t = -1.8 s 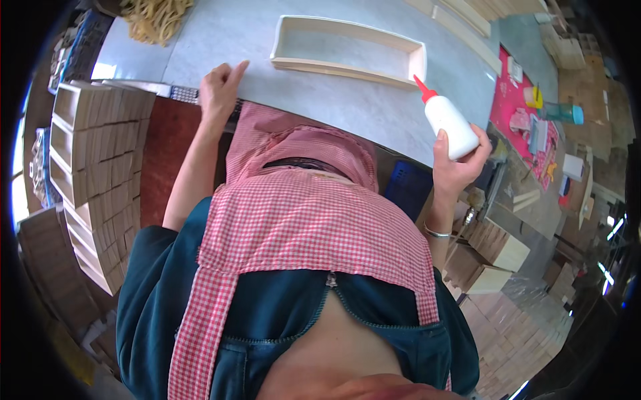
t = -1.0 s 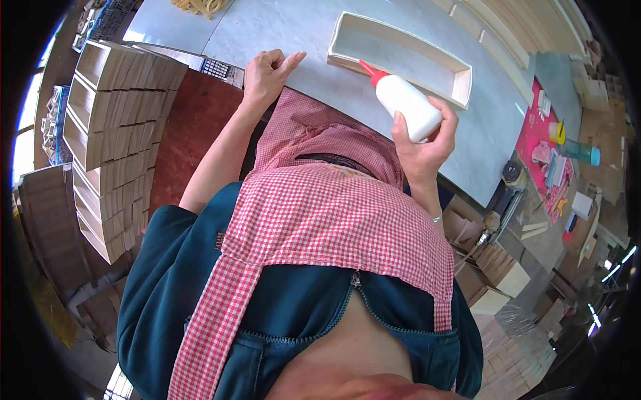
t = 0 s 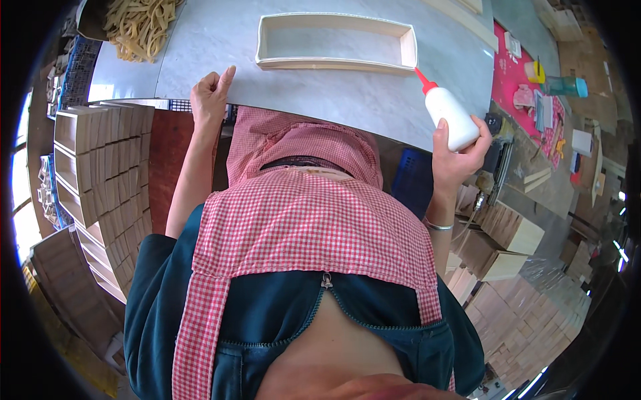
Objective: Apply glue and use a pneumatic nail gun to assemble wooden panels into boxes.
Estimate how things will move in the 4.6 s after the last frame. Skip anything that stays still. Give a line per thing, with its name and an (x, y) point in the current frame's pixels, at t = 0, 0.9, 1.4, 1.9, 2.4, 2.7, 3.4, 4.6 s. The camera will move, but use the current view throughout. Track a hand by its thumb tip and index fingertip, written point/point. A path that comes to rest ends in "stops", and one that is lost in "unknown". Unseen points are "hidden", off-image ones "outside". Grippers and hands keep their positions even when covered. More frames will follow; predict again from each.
white glue bottle with red nozzle: (450, 116) (517, 74) (517, 82) stops
folded wooden box frame: (338, 43) (338, 43) (338, 43) (338, 43) (338, 43) (338, 43) (338, 43) (332, 66)
flat wooden base panel: hidden (520, 236) (521, 235) (523, 235) (532, 103) (300, 79) (335, 31) (329, 37)
left hand: (231, 70)/(219, 96) (211, 61)/(201, 82) (212, 50)/(204, 68) (181, 79)/(185, 100) (169, 66)/(174, 79) (173, 82)/(192, 76) (218, 56)/(223, 62) (264, 69)/(254, 60)
right hand: (442, 124)/(472, 117) (513, 81)/(522, 91) (525, 224)/(517, 239) (527, 222)/(521, 234) (502, 119)/(531, 107) (314, 111)/(300, 58) (410, 67)/(401, 14) (403, 58)/(381, 13)

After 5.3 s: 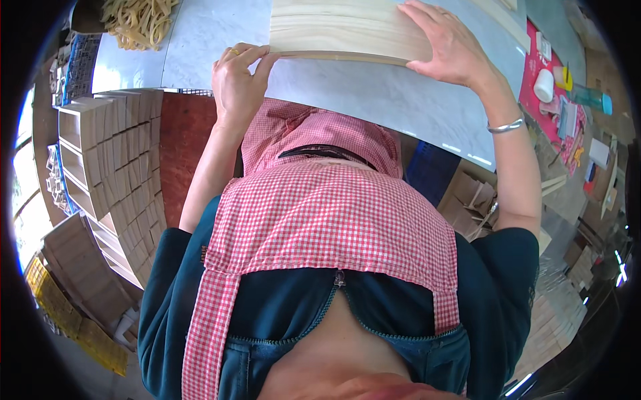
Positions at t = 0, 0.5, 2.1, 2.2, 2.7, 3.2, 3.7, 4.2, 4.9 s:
folded wooden box frame: (346, 57) (357, 55) (338, 68) (339, 67) (319, 72) (356, 71) (368, 78) (341, 70) (344, 72)
flat wooden base panel: (349, 28) (359, 32) (347, 44) (347, 43) (325, 45) (367, 45) (366, 48) (352, 45) (362, 46)
left hand: (274, 57)/(267, 52) (265, 58)/(259, 51) (236, 65)/(233, 63) (237, 65)/(234, 63) (231, 70)/(230, 65) (276, 63)/(276, 21) (358, 77)/(360, 48) (254, 30)/(241, 19) (256, 41)/(246, 21)
right hand: (410, 60)/(401, 8) (453, 72)/(456, 66) (422, 82)/(416, 84) (422, 82)/(416, 84) (434, 74)/(430, 73) (439, 68)/(441, 61) (424, 50)/(428, 45) stops

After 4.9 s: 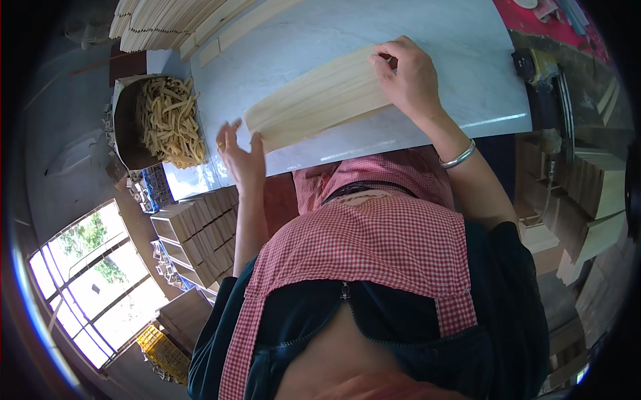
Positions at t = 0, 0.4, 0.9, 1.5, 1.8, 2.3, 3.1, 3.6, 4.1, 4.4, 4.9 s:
folded wooden box frame: (325, 126) (390, 79) (388, 82) (389, 105) (391, 104) (390, 103) (395, 103) hidden hidden hidden hidden
yellow pneumatic nail gun: (542, 82) (542, 82) (542, 82) (542, 82) (542, 82) (542, 82) (542, 82) (548, 69) (490, 90) (468, 96) (460, 80)
left hand: (259, 135)/(244, 126) (363, 115)/(352, 85) (370, 111)/(352, 89) (372, 107)/(352, 89) (374, 105)/(353, 87) (377, 102)/(358, 80) (386, 101)/(368, 82) (386, 99)/(369, 75) (392, 100)/(378, 72) (393, 101)/(377, 73) (393, 96)/(378, 67)
right hand: (375, 58)/(377, 56) (386, 56)/(383, 55) (381, 54)/(383, 55) (401, 93)/(404, 99) (406, 101)/(409, 107) (406, 100)/(409, 100) (427, 96)/(426, 90) (545, 93)/(558, 87) (481, 129)/(490, 132) (455, 139)/(466, 135) (442, 127)/(455, 129)

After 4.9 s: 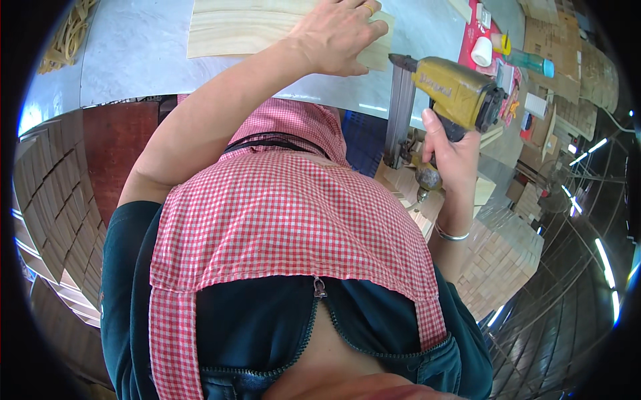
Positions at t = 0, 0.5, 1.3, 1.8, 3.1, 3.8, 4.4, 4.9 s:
folded wooden box frame: hidden hidden hidden hidden (336, 55) (273, 36) stops
flat wooden base panel: (285, 27) (287, 29) (288, 29) (289, 29) (339, 24) (332, 17) (323, 14) (314, 6)
yellow pneumatic nail gun: (452, 93) (451, 81) (457, 40) (462, 42) (442, 79) (372, 71) (376, 53) (367, 26)
left hand: (368, 62)/(376, 34) (368, 67)/(373, 36) (359, 62)/(369, 26) (329, 53)/outside (287, 56)/(289, 2) (280, 59)/outside (287, 56)/outside (291, 55)/outside
right hand: (423, 114)/(426, 119) (425, 97)/(424, 110) (437, 58)/(438, 71) (443, 64)/(447, 76) (418, 105)/(423, 112) (348, 108)/(355, 116) (343, 94)/(354, 88) (340, 71)/(353, 74)

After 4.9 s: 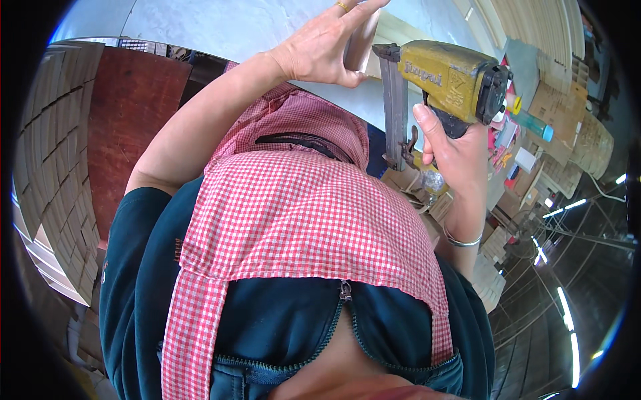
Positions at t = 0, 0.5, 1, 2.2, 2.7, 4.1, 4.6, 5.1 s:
folded wooden box frame: (361, 48) (360, 43) (359, 42) (350, 32) (350, 30) outside hidden hidden
flat wooden base panel: (403, 40) (399, 58) (402, 54) (420, 71) (421, 70) outside hidden hidden
yellow pneumatic nail gun: (448, 82) (470, 52) (469, 33) (493, 77) (492, 81) (473, 150) hidden hidden
left hand: (364, 73)/outside (373, 62)/outside (370, 65)/outside (400, 77)/(415, 55) (398, 81)/(414, 55) (207, 44)/(206, 33) unknown
right hand: (418, 110)/(421, 114) (445, 80)/(447, 87) (451, 62)/(455, 69) (476, 96)/(475, 107) (472, 97)/(469, 107) (467, 142)/(477, 146) (467, 92)/(476, 95) (457, 94)/(469, 93)

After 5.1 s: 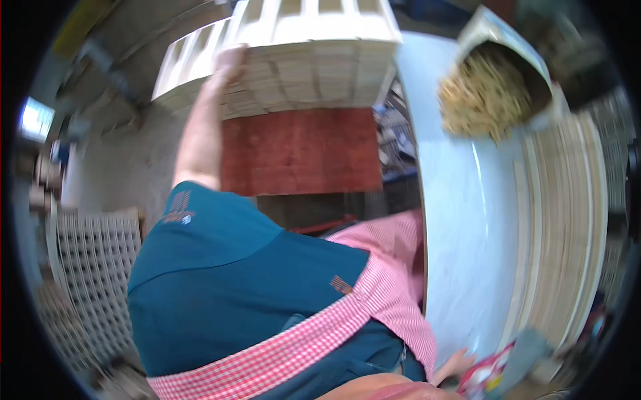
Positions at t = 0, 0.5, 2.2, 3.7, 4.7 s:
grooved foldable wooden frame strip: (523, 250) (526, 262) (477, 272) (492, 266) (485, 259)
left hand: (231, 70)/(240, 59) (311, 59)/(322, 44) (473, 224)/(480, 215) (446, 246)/(480, 223) (446, 243)/(479, 219)
right hand: (469, 344)/(476, 349) (496, 317)/(505, 315) (456, 283)/(464, 288) (462, 244)/(472, 230) (521, 210)/(519, 210)

